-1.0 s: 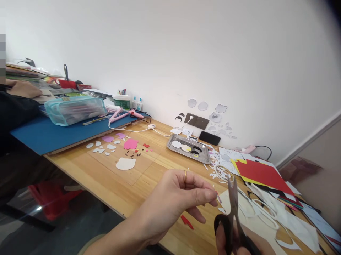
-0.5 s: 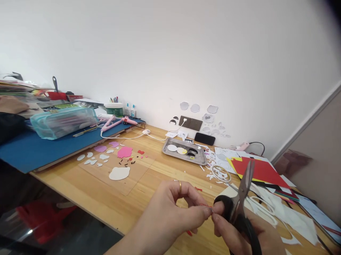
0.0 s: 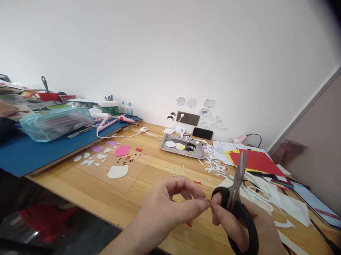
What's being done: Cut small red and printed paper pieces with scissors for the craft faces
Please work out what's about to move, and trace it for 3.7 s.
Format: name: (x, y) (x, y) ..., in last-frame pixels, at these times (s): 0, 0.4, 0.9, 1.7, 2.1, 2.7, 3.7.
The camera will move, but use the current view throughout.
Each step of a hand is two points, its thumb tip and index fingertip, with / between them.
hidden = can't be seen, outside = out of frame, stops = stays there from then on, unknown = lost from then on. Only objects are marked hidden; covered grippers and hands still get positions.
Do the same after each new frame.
black-handled scissors: (234, 200) (213, 200) (205, 206) (197, 198) stops
small red cutout: (209, 203) (196, 192) (198, 194) (203, 208) (199, 202) (200, 200) (198, 197)
left hand: (206, 200)/(206, 200) (194, 188)/(197, 194) (195, 192)/(196, 194) (187, 207)/(199, 204) (190, 205)/(201, 209) (193, 199)/(203, 199) (193, 201)/(200, 198)
right hand: (211, 204)/(215, 219) (207, 202)/(215, 221) (209, 205)/(206, 210) (201, 208)/(202, 213) (206, 202)/(205, 207) (201, 202)/(199, 204) (198, 202)/(198, 203)

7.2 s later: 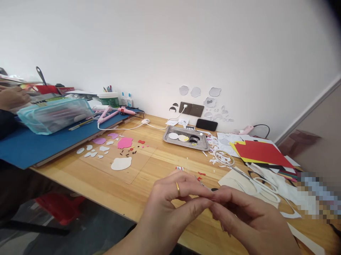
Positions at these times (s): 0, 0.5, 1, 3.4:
left hand: (208, 200)/(218, 197) (210, 201)/(218, 199) (206, 196)/(220, 199) (207, 198)/(220, 207)
right hand: (211, 205)/(207, 213) (209, 198)/(207, 208) unknown

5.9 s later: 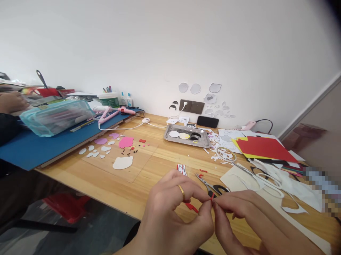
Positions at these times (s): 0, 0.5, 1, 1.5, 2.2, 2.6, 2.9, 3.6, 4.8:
small red cutout: (213, 198) (212, 195) (211, 199) (208, 199) (203, 177) (186, 143) hidden hidden hidden
small printed paper template: hidden hidden hidden (234, 175) (236, 161) (242, 167) (246, 168) (245, 167) (257, 164)
left hand: (205, 198)/(215, 207) (204, 199)/(214, 210) (207, 197)/(214, 206) (207, 197)/(210, 204) (203, 180)/(205, 179) (186, 141)/(186, 140) (188, 136)/(187, 134) (186, 134)/(185, 132) (207, 166)/(207, 164)

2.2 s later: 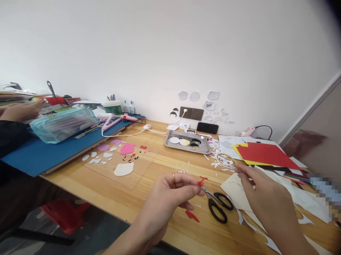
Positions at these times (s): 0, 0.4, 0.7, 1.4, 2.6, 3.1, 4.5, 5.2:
small red cutout: (201, 183) (185, 149) hidden hidden hidden hidden (185, 149) (185, 149)
small printed paper template: (234, 167) (242, 173) (245, 174) (244, 174) (256, 170) (238, 172) hidden hidden
thin red paper strip: (204, 178) (204, 178) (204, 178) (204, 178) (204, 178) (204, 178) (214, 165) (215, 157)
left hand: (200, 187)/(202, 185) (186, 148)/(186, 147) (188, 142)/(187, 141) (186, 140)/(185, 138) (206, 173)/(207, 171) (203, 168)/(204, 168) (208, 164)/(207, 165) (216, 159)/(216, 158)
right hand: (243, 174)/(237, 166) (253, 178)/(247, 173) (256, 178)/(249, 174) (254, 179)/(251, 175) (259, 178)/(257, 179) (241, 178)/(237, 176) (215, 161)/(212, 164) (219, 159)/(220, 164)

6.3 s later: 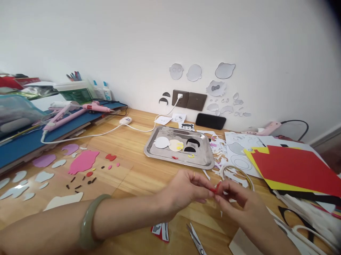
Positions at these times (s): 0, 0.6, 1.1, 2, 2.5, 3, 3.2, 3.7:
thin red paper strip: (214, 190) (198, 174) (187, 164) (188, 167) (191, 167) (196, 192) (202, 201) (203, 204)
left hand: (217, 197)/(217, 192) (202, 179)/(201, 178) (189, 168)/(189, 167) (188, 170)/(191, 167) (187, 169)/(189, 165) (190, 187)/(191, 186) (189, 200)/(193, 199) (185, 196)/(189, 200)
right hand: (215, 195)/(218, 199) (203, 182)/(201, 186) (194, 166)/(194, 171) (196, 163)/(190, 167) (196, 166)/(196, 170) (202, 189)/(198, 194) (210, 200)/(202, 200) (214, 203)/(209, 206)

